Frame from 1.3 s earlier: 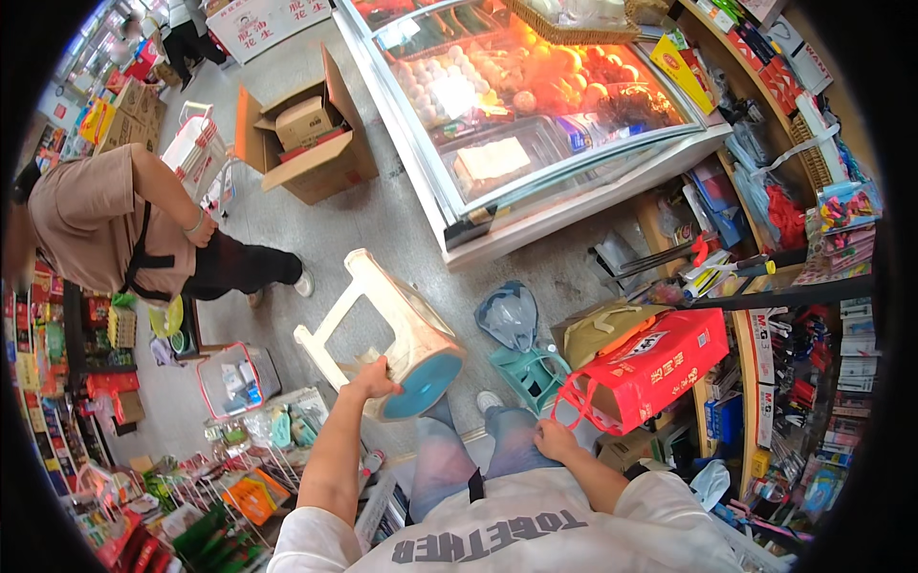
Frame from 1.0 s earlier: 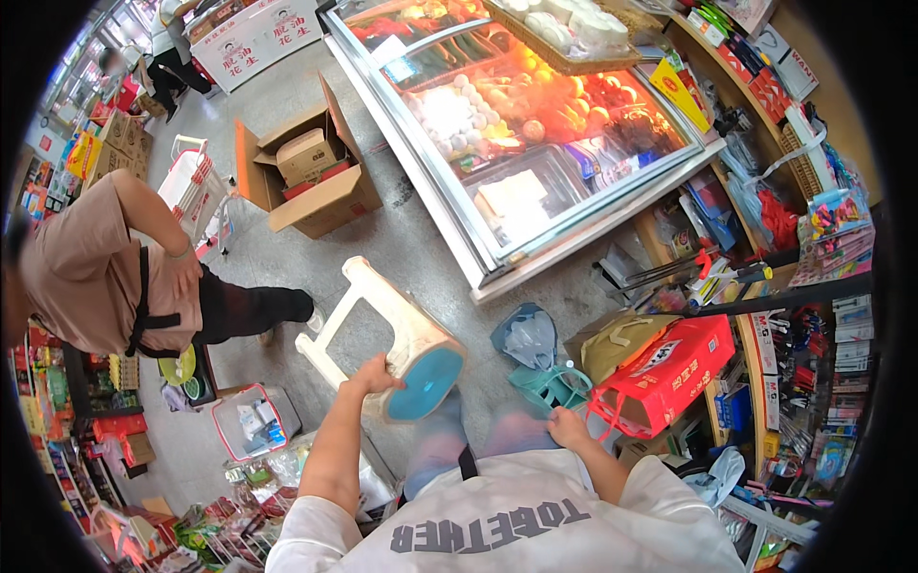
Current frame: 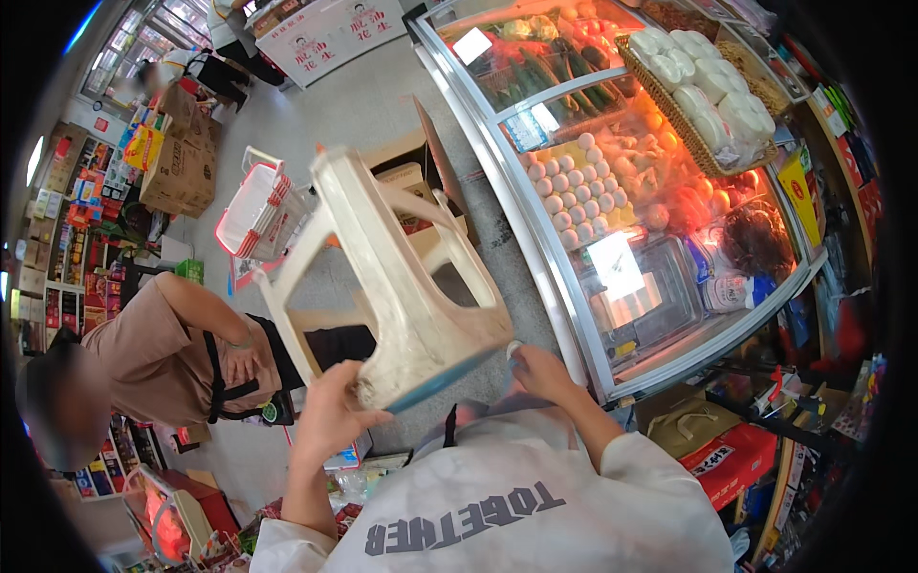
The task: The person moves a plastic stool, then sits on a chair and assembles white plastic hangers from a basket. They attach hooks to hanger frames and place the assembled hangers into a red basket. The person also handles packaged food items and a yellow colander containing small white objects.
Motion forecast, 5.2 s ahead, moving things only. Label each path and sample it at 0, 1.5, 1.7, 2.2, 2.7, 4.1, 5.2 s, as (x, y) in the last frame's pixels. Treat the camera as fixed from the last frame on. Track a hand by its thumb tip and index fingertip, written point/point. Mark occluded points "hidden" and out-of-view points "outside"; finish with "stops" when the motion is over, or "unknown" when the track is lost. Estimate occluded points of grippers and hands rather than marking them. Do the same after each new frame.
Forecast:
cream plastic stool with blue seat: (394, 294) (223, 118) (207, 123) (165, 161) (144, 228) (146, 262) (150, 263)
small shopping cart with stacked baskets: (264, 212) (264, 212) (264, 212) (264, 212) (264, 212) (291, 226) (300, 183)
left hand: (388, 419)/(366, 376) (220, 161)/(208, 150) (201, 161)/(190, 153) (161, 191)/(152, 188) (150, 244)/(142, 246) (149, 262)/(143, 278) (174, 243)/(167, 255)
right hand: (514, 368)/(515, 357) (440, 231)/(444, 229) (437, 224)/(442, 223) (445, 229)/(452, 230) (353, 221)/(360, 221) (330, 173)/(337, 170) (289, 167)/(292, 159)

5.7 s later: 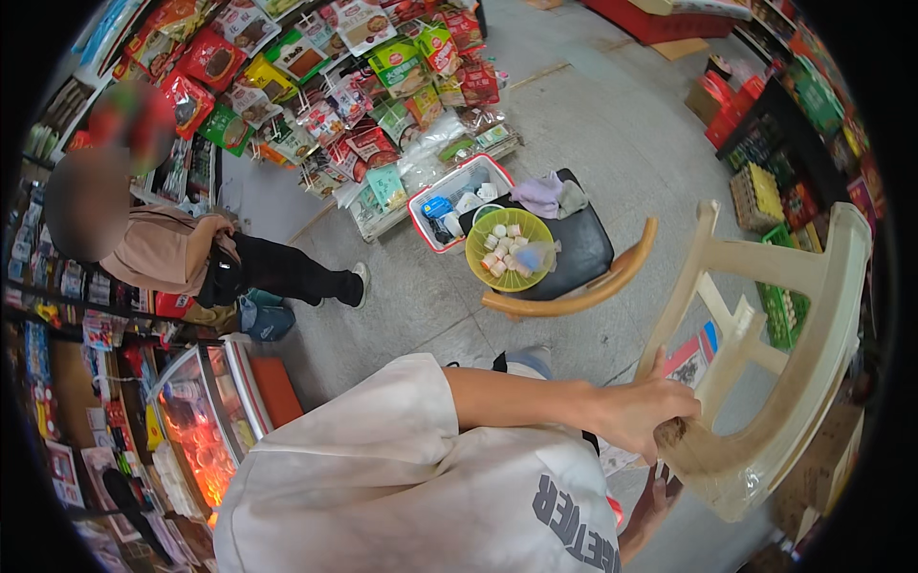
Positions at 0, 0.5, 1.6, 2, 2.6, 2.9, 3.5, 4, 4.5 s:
cream plastic stool with blue seat: (760, 358) (799, 275) (703, 102) (653, 68) (604, 70) (576, 71) (576, 130) (597, 161) (589, 183)
small shopping cart with stacked baskets: (617, 509) hidden (557, 512) stops
left hand: (646, 464)/(681, 427) (738, 349)/(754, 308) (705, 104)/(679, 97) (648, 75)/(623, 77) (610, 118)/(595, 124) (581, 179)/(566, 182) (572, 200)/(552, 190) stops
right hand: (660, 478)/(687, 453) (762, 375)/(770, 363) (757, 118)/(746, 113) (704, 72)/(688, 65) (634, 61)/(625, 60) (597, 62)/(592, 63) (590, 108)/(587, 114) (612, 135)/(610, 143) (603, 169)/(604, 169)

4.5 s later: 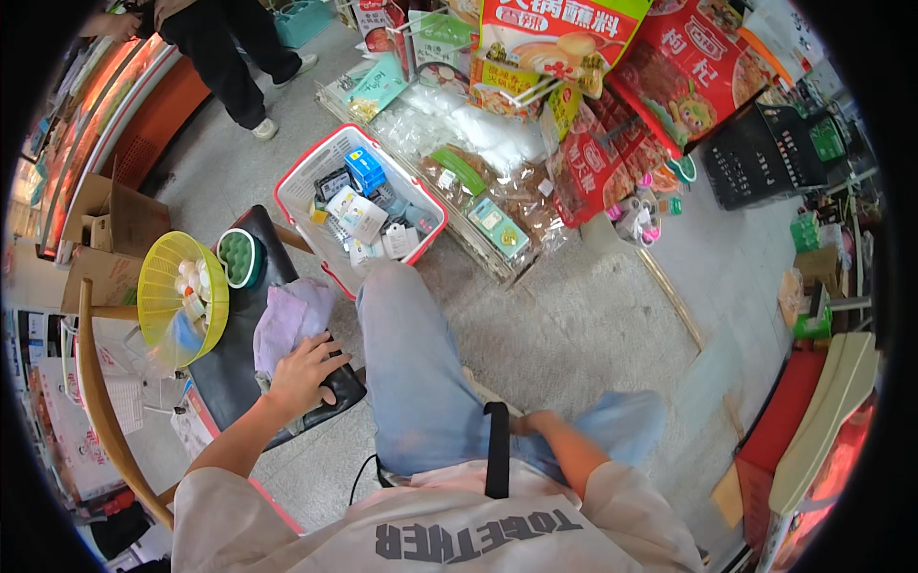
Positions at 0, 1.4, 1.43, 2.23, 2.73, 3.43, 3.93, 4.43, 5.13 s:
cream plastic stool with blue seat: (491, 401) hidden hidden (407, 440) stops
purple cloth: (293, 322) (293, 327) (294, 326) (268, 350) (222, 384) (215, 388) stops
teal padlock blister pack: (499, 228) (501, 230) (500, 229) (398, 199) (298, 354) (288, 358) (284, 369) stops
left hand: (330, 399)/(348, 361) (317, 399)/(300, 363) (317, 398)/(300, 362) (261, 398)/(257, 376) (217, 424)/(206, 406) (246, 425)/(230, 414) (262, 400)/(222, 360) (351, 316)/(349, 317) (325, 324)/(314, 329)
right hand: (504, 428)/(512, 426) (510, 248)/(525, 234) (511, 249)/(525, 234) (409, 234)/(418, 194) (311, 374)/(307, 338) (302, 384)/(293, 364) (358, 281)/(357, 263) (368, 267)/(372, 251) (367, 270)/(374, 256)

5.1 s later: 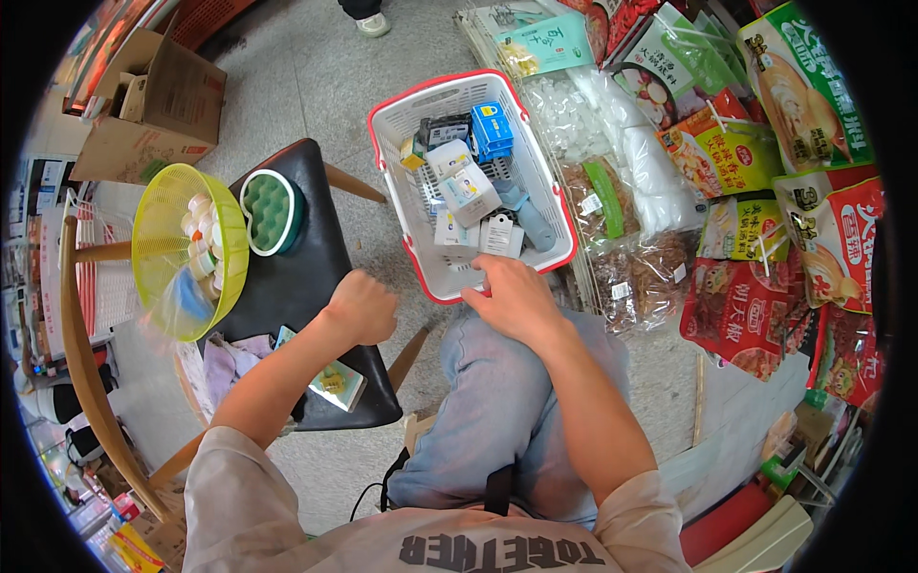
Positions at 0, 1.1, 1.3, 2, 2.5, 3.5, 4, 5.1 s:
left hand: (387, 322)/(369, 318) (456, 236)/(452, 219) (450, 240)/(448, 219) (455, 246)/(457, 225) stops
right hand: (470, 292)/(482, 272) (490, 292)/(501, 269) (473, 295)/(485, 274) (448, 305)/(459, 291) (447, 308)/(459, 291) (445, 306)/(457, 291) (444, 306)/(454, 286) (449, 299)/(456, 280)

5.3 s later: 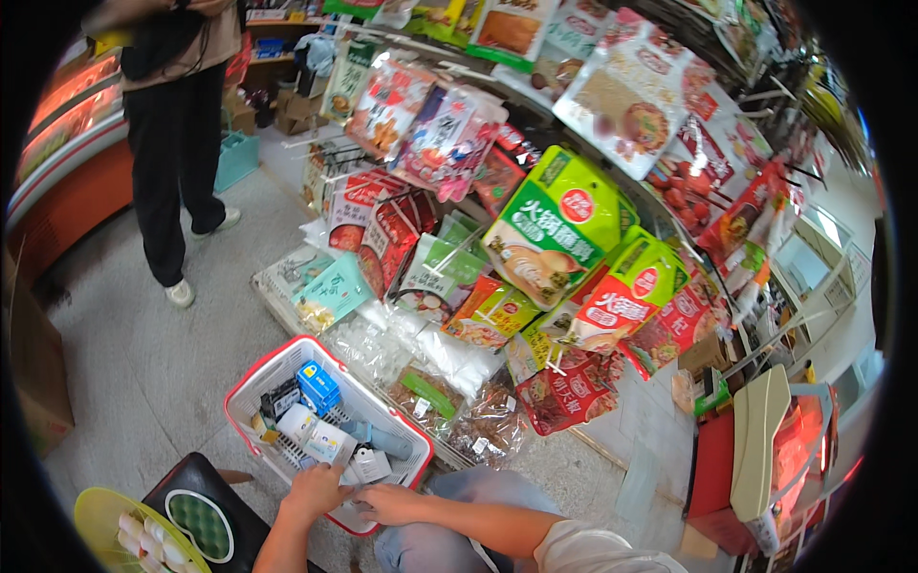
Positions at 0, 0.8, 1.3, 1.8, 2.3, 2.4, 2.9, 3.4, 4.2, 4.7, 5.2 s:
left hand: (354, 491)/(338, 475) (332, 487)/(325, 476) (348, 491)/(342, 476) (317, 471)/(313, 456) (438, 489)/(438, 475) (496, 493)/(499, 479) (631, 457)/(632, 453) (688, 417)/(682, 416) (680, 334)/(675, 335) (690, 328)/(685, 329) (687, 327)/(683, 329)
right hand: (366, 517)/(357, 503) (428, 497)/(423, 481) (413, 501)/(407, 484) (597, 470)/(599, 456) (617, 509)/(621, 497) (612, 507)/(615, 496) (612, 498)/(611, 495) (644, 510)/(638, 513) (677, 317)/(676, 319) (649, 343)/(647, 344) (650, 347)/(649, 351)

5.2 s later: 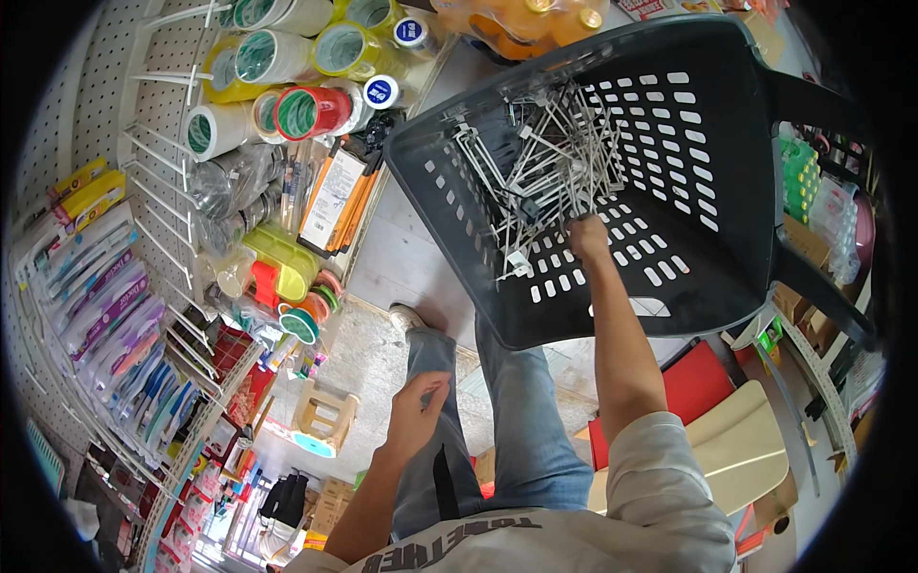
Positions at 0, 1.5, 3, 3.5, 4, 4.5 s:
white metal display hook: hidden (571, 244) (570, 224) (593, 237) (595, 232) (554, 292)
left hand: (445, 388)/(446, 376) (473, 311)/(476, 300) (478, 307)/(479, 303) (480, 307)/(480, 303) (490, 304)/(489, 295) (546, 263)/(522, 203)
right hand: (567, 227)/(570, 229) (571, 232)/(574, 244) (571, 250)/(576, 248) (599, 238)/(610, 248) (613, 314)/(611, 320) (602, 379)/(602, 366)

